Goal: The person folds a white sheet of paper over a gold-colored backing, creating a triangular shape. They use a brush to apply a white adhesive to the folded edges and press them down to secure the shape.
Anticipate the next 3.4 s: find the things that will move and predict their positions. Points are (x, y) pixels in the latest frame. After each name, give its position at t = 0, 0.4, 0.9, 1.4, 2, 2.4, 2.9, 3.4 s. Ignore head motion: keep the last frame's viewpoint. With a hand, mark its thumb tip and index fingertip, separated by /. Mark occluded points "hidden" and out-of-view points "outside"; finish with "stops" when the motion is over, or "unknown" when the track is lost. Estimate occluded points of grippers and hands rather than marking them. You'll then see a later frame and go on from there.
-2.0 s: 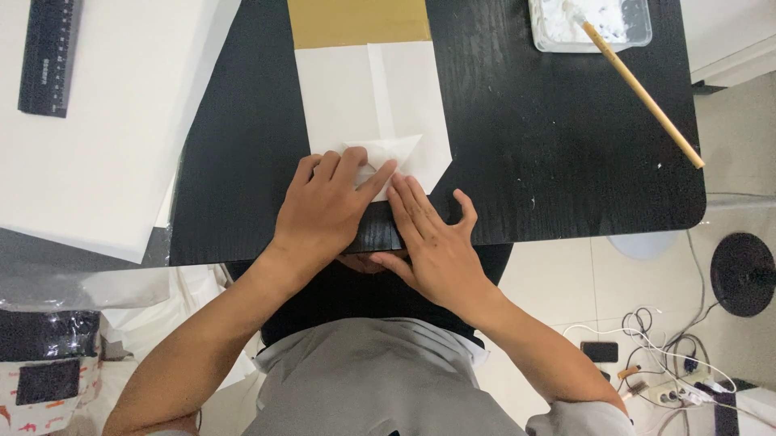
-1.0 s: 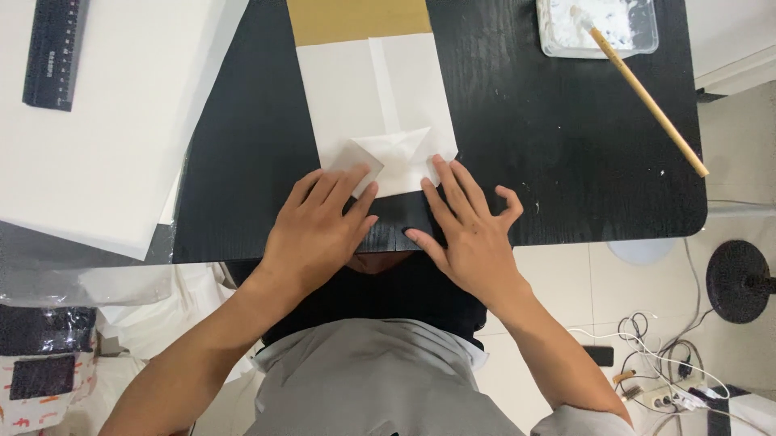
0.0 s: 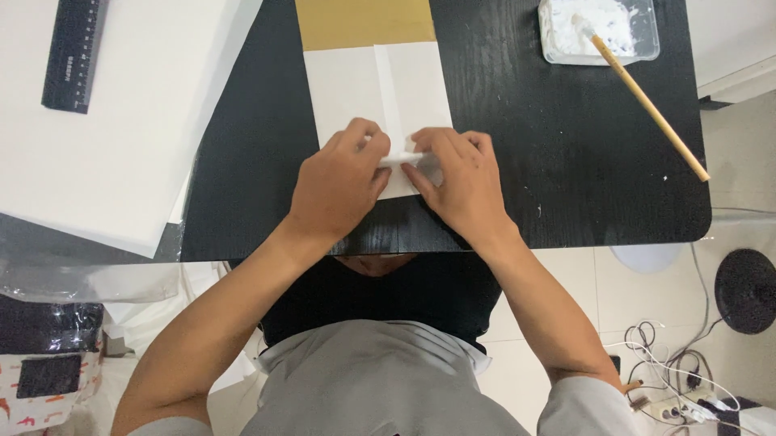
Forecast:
folded white paper envelope: (380, 117) (379, 161) (384, 184) (388, 163) (390, 131) (393, 118) (401, 121) (372, 141)
gold cardboard template: (366, 22) (368, 59) (368, 84) (371, 66) (358, 40) (332, 38) (331, 38) (271, 51)
left hand: (385, 167)/(380, 155) (382, 251)/(376, 222) (377, 264)/(373, 271) (388, 251)/(374, 208) (372, 188)/(376, 184) (408, 222)/(418, 194) (408, 239)/(410, 199) (285, 18)/outside
right hand: (408, 170)/(416, 153) (417, 247)/(422, 209) (433, 253)/(432, 247) (440, 232)/(450, 202) (448, 203)/(507, 149) (441, 210)/(459, 159) (469, 193)/(470, 171) (468, 211)/(469, 190)

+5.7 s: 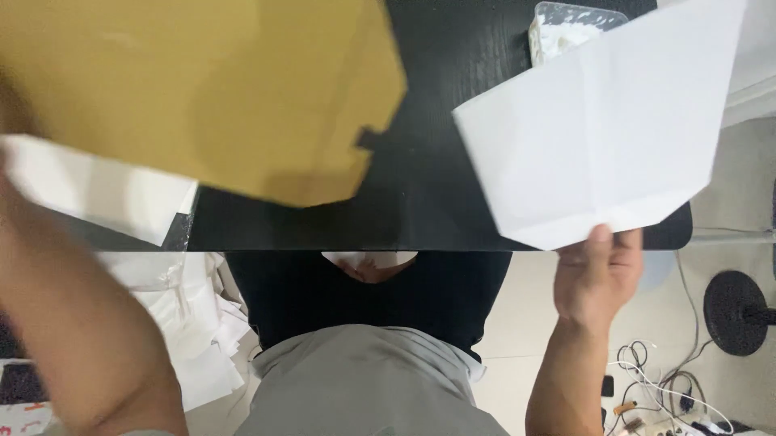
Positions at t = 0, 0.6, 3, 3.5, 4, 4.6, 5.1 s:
folded white paper envelope: (600, 136) (532, 146) hidden outside hidden hidden hidden
gold cardboard template: (212, 85) (367, 108) stops
black ruler: (106, 49) (106, 49) outside outside outside outside outside
left hand: (60, 20)/(61, 18) (261, 61)/(247, 43) outside outside (119, 27)/outside (204, 202)/(170, 147) (170, 175)/(167, 152)
right hand: (600, 228)/(611, 196) (589, 215)/(644, 191) unknown

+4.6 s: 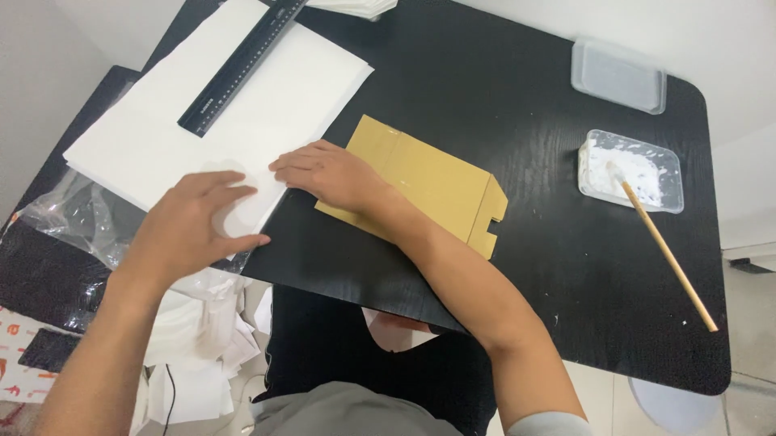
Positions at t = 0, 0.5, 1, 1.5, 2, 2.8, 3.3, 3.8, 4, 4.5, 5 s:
gold cardboard template: (418, 188) (418, 188) (418, 188) (418, 188) (467, 238) (712, 321) (596, 167) (461, 160) (462, 175) stops
flat white paper sheet: (221, 115) (217, 125) (218, 124) (268, 142) (321, 166) (435, 212) (448, 223) (450, 223) (441, 218) (443, 216) (445, 212)
left hand: (263, 238)/(251, 189) (244, 211)/(247, 192) (245, 159)/(254, 144) (241, 136)/(240, 130) (301, 174)/(308, 154) (429, 236)/(445, 232) (443, 248)/(449, 226) (418, 188)/(412, 175) (401, 167)/(393, 166) (418, 160)/(413, 154) unknown
right hand: (293, 180)/(277, 177) (288, 174)/(279, 173) (286, 166)/(281, 165) (331, 189)/(322, 195) (444, 266)/(463, 216) (754, 431)/(752, 407) (634, 223)/(636, 192) (459, 195)/(474, 161) (494, 167)/(499, 148) (512, 170)/(521, 156) (512, 171)/(520, 155)

